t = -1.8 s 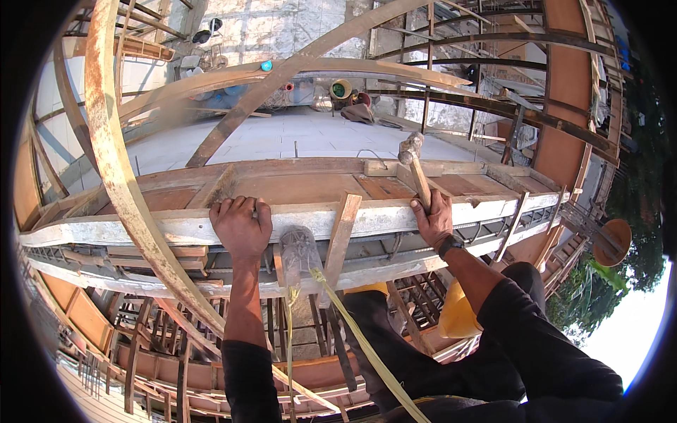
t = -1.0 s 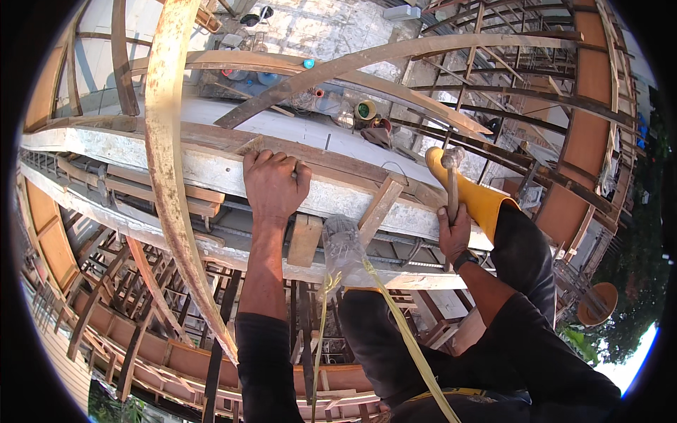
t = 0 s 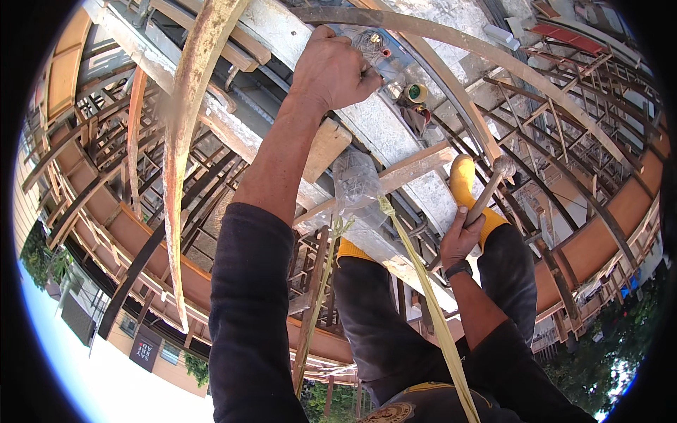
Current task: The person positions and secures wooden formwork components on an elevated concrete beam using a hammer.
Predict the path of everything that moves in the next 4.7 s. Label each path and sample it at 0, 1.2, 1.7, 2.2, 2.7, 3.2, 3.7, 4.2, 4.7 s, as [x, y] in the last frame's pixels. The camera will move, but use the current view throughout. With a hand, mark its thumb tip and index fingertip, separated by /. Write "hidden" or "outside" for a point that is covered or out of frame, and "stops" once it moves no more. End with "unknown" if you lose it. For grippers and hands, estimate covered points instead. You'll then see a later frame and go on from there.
wooden-handled hammer: [483, 199] [479, 200] [482, 195] [474, 184] [472, 182] [474, 182] [472, 179] [475, 181] [480, 182]
left hand: [373, 76]/[353, 77] [365, 77]/[351, 78] [313, 123]/[305, 108] [326, 223]/[312, 219] [323, 185]/[302, 181] [332, 186]/[296, 187] [298, 149]/[267, 157] [276, 129]/[241, 138] [275, 128]/[237, 139]
right hand: [464, 207]/[465, 215] [460, 208]/[462, 212] [463, 206]/[465, 200] [456, 199]/[461, 197] [453, 198]/[461, 199] [454, 197]/[462, 196] stops

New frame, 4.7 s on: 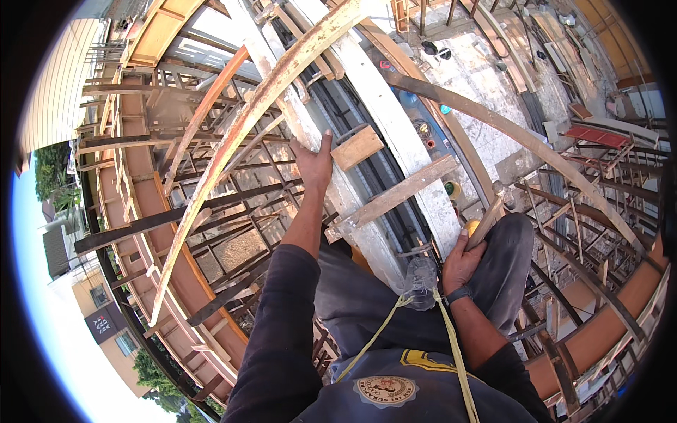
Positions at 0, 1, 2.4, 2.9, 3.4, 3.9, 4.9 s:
wooden-handled hammer: [487, 222] [483, 218] [487, 233] [492, 168] [441, 137] [530, 177] [503, 222]
left hand: [327, 136]/[294, 139] [306, 135]/[286, 146] [417, 111]/[392, 110] [412, 110]/[394, 110] [413, 111]/[400, 111] [409, 110]/[393, 108] [413, 111]/[400, 108]
right hand: [465, 231]/[473, 236] [464, 229]/[482, 229] [471, 237]/[483, 238] [481, 188]/[485, 196] [438, 167]/[457, 159] [530, 165]/[519, 175] [497, 226]/[496, 241]

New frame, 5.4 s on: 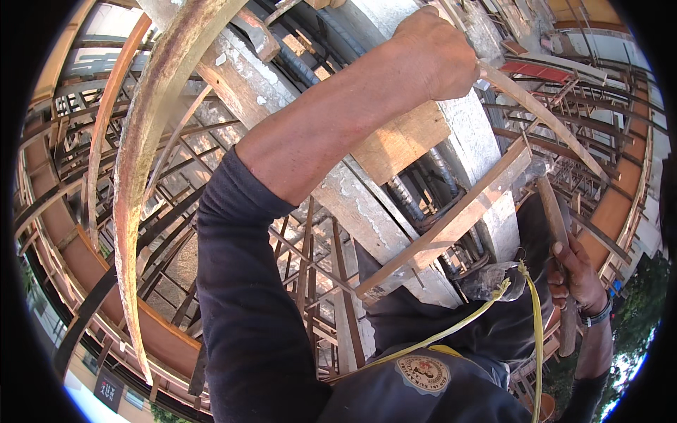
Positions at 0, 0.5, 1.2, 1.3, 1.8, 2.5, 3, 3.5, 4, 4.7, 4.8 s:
wooden-handled hammer: [556, 227] [590, 236] [526, 316] [525, 320] [527, 314] [531, 295] [521, 296] [552, 313] [505, 274] [521, 261] [563, 297]
left hand: [461, 67]/[455, 72] [472, 67]/[432, 66] [482, 74]/[442, 72] [482, 74]/[442, 72] [482, 75]/[444, 72] [465, 77]/[447, 76] [481, 77]/[447, 73] [474, 78]/[447, 77] stops
right hand: [562, 239]/[555, 244] [571, 257]/[573, 249] [531, 332]/[537, 275] [532, 331]/[537, 272] [537, 326]/[541, 265] [530, 310]/[538, 257] [529, 312]/[534, 264] [543, 308]/[547, 264] [526, 300]/[530, 262] [531, 279]/[537, 242] [548, 300]/[550, 258]

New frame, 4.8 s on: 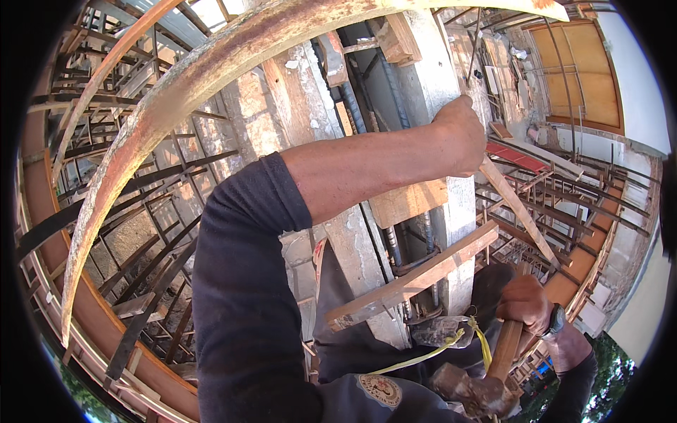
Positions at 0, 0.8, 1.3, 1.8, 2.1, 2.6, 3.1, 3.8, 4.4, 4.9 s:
wooden-handled hammer: [506, 349] [459, 317] [515, 353] [455, 309] [453, 310] [515, 362] [471, 344] [461, 235] [454, 207] [451, 182]
short wooden block: [408, 201] [408, 201] [408, 201] [408, 201] [408, 201] [408, 201] [408, 201] [408, 201] [414, 192] [374, 235]
left hand: [470, 163]/[451, 156] [467, 162]/[450, 158] [456, 160]/[447, 160] [463, 159]/[454, 159] [461, 161]/[452, 160] [469, 163]/[456, 160] [479, 166]/[452, 159] [463, 158]/[434, 145] [405, 123]/[397, 92] [385, 238]/[342, 215]
right hand: [492, 350]/[497, 318] [473, 340]/[481, 311] [493, 347]/[498, 313] [463, 331]/[484, 305] [463, 337]/[482, 308] [485, 353]/[485, 328] [462, 343]/[477, 315] [466, 260]/[478, 243] [454, 234]/[460, 220] [440, 222]/[448, 203]

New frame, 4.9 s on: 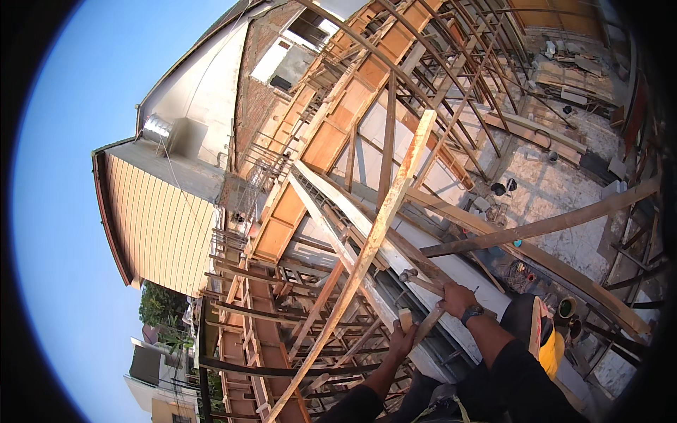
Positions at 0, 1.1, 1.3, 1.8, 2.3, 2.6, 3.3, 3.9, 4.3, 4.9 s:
wooden-handled hammer: [432, 287] hidden hidden hidden hidden hidden hidden [530, 314] [519, 326] [509, 325]
short wooden block: [405, 319] [429, 321] [434, 321] [433, 336] [439, 343] [445, 344] [434, 333] [401, 407] [402, 387] [397, 360]
right hand: [441, 304]/[450, 294] [573, 327]/[584, 306] [570, 327]/[582, 307] [562, 320]/[573, 307] [524, 283]/[534, 277] [533, 296]/[542, 291] [603, 339]/[610, 338] [538, 334]/[548, 321] [525, 341]/[539, 326] [519, 342]/[532, 329]

